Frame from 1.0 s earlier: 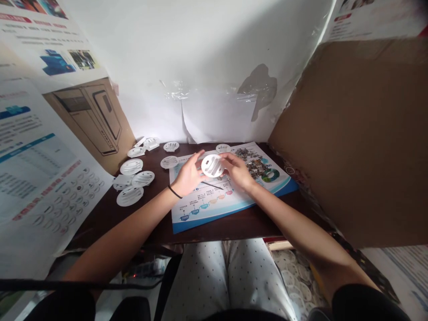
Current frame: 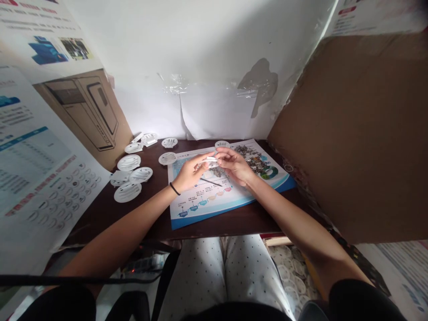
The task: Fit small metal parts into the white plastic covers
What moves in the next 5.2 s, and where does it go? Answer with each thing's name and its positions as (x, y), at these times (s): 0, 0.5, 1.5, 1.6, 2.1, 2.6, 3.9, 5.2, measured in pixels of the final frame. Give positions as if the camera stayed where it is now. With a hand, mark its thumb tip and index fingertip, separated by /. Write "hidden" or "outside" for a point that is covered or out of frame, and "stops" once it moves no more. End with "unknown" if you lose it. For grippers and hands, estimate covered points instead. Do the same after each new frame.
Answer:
round white plastic cover: (211, 160) (211, 163) (206, 161) (202, 158) (199, 157) (201, 158) (201, 173) (200, 172)
left hand: (211, 163)/(216, 154) (210, 163)/(213, 158) (205, 154)/(206, 159) (201, 152)/(203, 154) (196, 155)/(201, 156) (197, 155)/(201, 156) (200, 171)/(206, 172) (202, 171)/(205, 172)
right hand: (216, 162)/(218, 151) (216, 163)/(217, 162) (220, 152)/(227, 157) (228, 146)/(235, 154) (216, 181)/(218, 203) (218, 158)/(222, 173) (214, 169)/(212, 171) (208, 171)/(206, 175)

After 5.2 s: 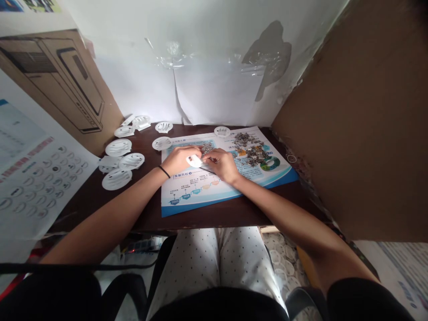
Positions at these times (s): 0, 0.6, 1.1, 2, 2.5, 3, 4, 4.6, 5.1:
right hand: (204, 159)/(201, 164) (216, 157)/(211, 158) (215, 157)/(213, 160) (211, 156)/(209, 161) (208, 161)/(204, 165) (209, 162)/(200, 162) (212, 155)/(211, 161) (207, 159)/(204, 161) (207, 159)/(203, 162)

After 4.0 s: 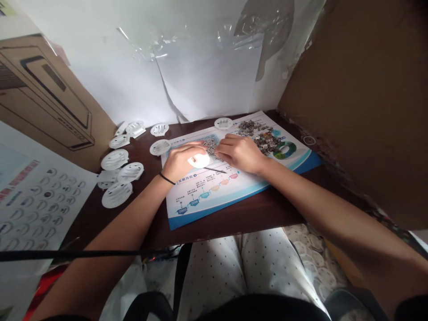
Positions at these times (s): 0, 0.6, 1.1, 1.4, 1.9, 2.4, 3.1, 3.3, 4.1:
round white plastic cover: (199, 160) (199, 160) (199, 159) (201, 161) (201, 162) (199, 155) (202, 152) (206, 155) (209, 158)
left hand: (199, 154)/(207, 155) (200, 154)/(205, 156) (200, 153)/(205, 155) (199, 154)/(207, 153) (200, 157)/(207, 155) (207, 156)/(206, 157) (195, 137)/(211, 136) (201, 142)/(215, 143) (197, 143)/(222, 153)
right hand: (216, 152)/(216, 158) (211, 156)/(207, 159) (211, 157)/(206, 160) (215, 158)/(206, 159) (214, 160)/(204, 160) (222, 138)/(224, 144) (218, 142)/(214, 146) (215, 143)/(213, 147) (214, 144)/(212, 148)

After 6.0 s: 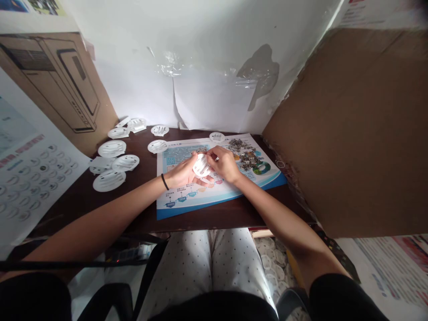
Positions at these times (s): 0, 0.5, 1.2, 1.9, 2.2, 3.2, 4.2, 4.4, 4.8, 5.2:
left hand: (196, 151)/(213, 157) (198, 153)/(211, 154) (198, 152)/(211, 154) (198, 152)/(207, 148) (201, 152)/(208, 149) (197, 153)/(209, 152) stops
right hand: (208, 157)/(207, 160) (206, 157)/(203, 159) (204, 164)/(198, 160) (206, 156)/(203, 158) (208, 156)/(204, 159) (206, 157)/(202, 159) (210, 157)/(208, 161) (210, 157)/(208, 161) (210, 157)/(208, 161) (208, 158)/(205, 161)

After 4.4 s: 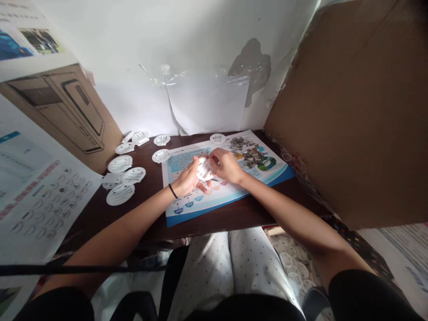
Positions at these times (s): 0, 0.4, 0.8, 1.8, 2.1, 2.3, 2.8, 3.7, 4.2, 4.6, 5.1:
left hand: (197, 155)/(213, 158) (199, 155)/(214, 158) (201, 154)/(214, 156) (198, 153)/(209, 155) (196, 153)/(207, 155) (194, 155)/(208, 155) (187, 153)/(210, 160) (192, 153)/(213, 167) (198, 153)/(212, 167) (204, 157)/(209, 170) (200, 166)/(205, 157)
right hand: (212, 160)/(211, 164) (212, 159)/(210, 164) (211, 160)/(207, 164) (210, 169)/(201, 165) (208, 168)/(202, 168) (207, 165)/(202, 166) (208, 160)/(204, 164) (205, 158)/(209, 163) (209, 162)/(207, 163) (209, 162)/(209, 166) (208, 154)/(213, 159)

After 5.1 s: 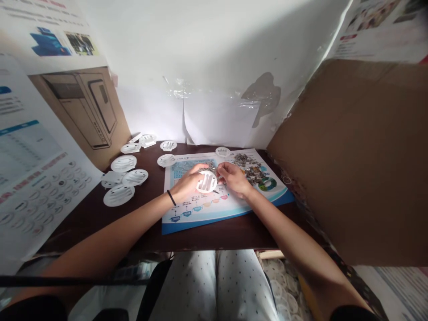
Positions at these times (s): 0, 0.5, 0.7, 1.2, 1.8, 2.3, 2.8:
round white plastic cover: (207, 181) (202, 188) stops
left hand: (205, 177)/(210, 168) (211, 173)/(212, 176) (209, 173)/(209, 178) (210, 173)/(210, 175) (211, 172)/(208, 174) (209, 174)/(209, 177) (205, 167)/(206, 174)
right hand: (215, 166)/(218, 171) (210, 170)/(214, 175) (210, 171)/(213, 175) (208, 173)/(212, 176) (209, 172)/(213, 176) (210, 173)/(213, 176) (218, 172)/(218, 176)

